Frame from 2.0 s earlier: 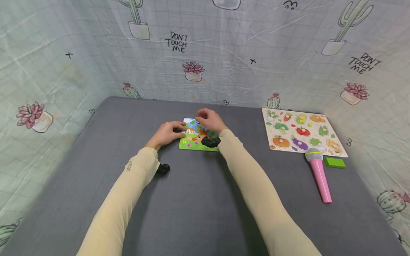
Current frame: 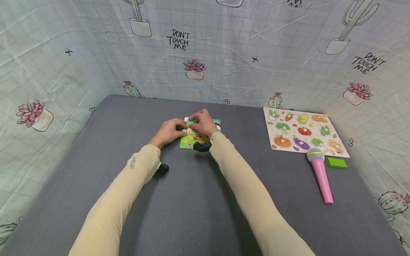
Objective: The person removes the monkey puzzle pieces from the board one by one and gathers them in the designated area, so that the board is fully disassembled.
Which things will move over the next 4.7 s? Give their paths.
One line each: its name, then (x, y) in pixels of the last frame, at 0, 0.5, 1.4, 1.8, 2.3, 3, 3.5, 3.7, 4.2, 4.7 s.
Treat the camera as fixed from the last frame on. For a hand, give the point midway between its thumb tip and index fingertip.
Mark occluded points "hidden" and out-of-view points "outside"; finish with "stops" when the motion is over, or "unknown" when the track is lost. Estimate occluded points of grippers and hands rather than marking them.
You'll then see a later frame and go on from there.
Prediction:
blue and green corner jigsaw piece: (192, 122) (201, 115) (227, 115) stops
right hand: (188, 124) (199, 115) (227, 115) (228, 116) (226, 117) (215, 114) (199, 123) (197, 123) stops

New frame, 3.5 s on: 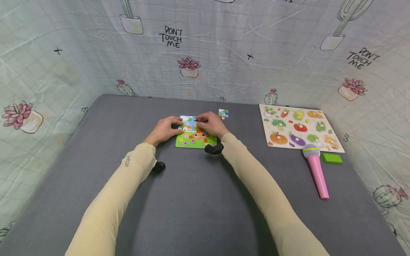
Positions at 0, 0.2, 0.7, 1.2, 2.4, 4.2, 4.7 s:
blue jigsaw piece with branch and monkey tail: (197, 122) (197, 122) (196, 122) (196, 122) (198, 121) (235, 114) (234, 114)
right hand: (194, 122) (192, 122) (190, 123) (190, 124) (194, 122) (235, 115) (235, 116)

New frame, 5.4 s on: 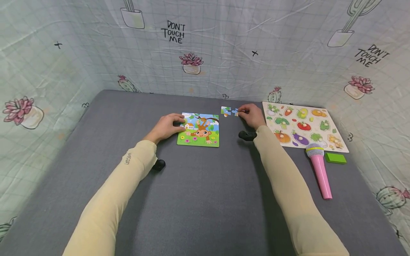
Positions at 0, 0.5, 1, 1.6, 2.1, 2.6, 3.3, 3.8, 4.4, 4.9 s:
blue sky corner jigsaw piece: (211, 120) (211, 120) (211, 120) (210, 120) (210, 120) (210, 120) (210, 120) (210, 119) (231, 112) (257, 108)
right hand: (237, 112) (218, 115) (207, 122) (205, 124) (205, 124) (204, 124) (205, 123) (207, 120) (227, 111) (255, 107)

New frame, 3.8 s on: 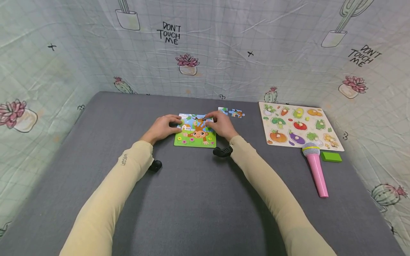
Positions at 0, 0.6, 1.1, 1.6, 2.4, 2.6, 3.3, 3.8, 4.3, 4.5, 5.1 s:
blue sky corner jigsaw piece: (207, 119) (228, 113) (253, 108) (253, 113) stops
right hand: (204, 121) (224, 112) (252, 108) (252, 114) (252, 115) (252, 116) (245, 113) (197, 120) (184, 127) (182, 128) (182, 129)

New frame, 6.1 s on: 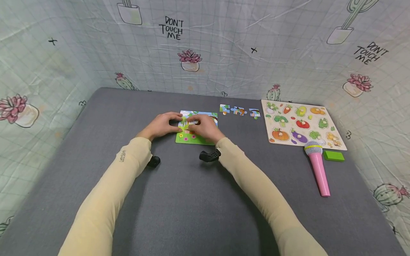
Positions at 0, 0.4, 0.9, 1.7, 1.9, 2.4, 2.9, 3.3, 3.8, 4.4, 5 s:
green jigsaw piece with house: (189, 123) (211, 118) (226, 119) stops
right hand: (186, 124) (206, 119) (222, 120) (221, 119) (222, 118) (224, 119) (225, 120) (224, 119) (206, 119) (197, 124) (193, 126)

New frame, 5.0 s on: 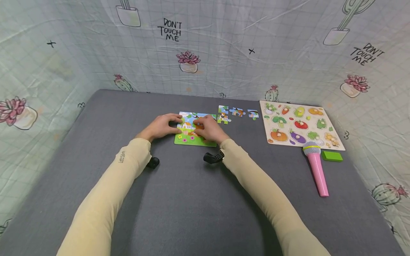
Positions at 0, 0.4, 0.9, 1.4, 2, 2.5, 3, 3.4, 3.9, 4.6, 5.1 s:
jigsaw piece with monkey face: (198, 127) (198, 127) (198, 127) (198, 127) (199, 127) (199, 127) (200, 127) (202, 125) (235, 123) stops
right hand: (192, 127) (192, 126) (192, 127) (192, 127) (192, 127) (192, 129) (194, 126) (198, 123) (231, 120) (235, 121) (234, 123)

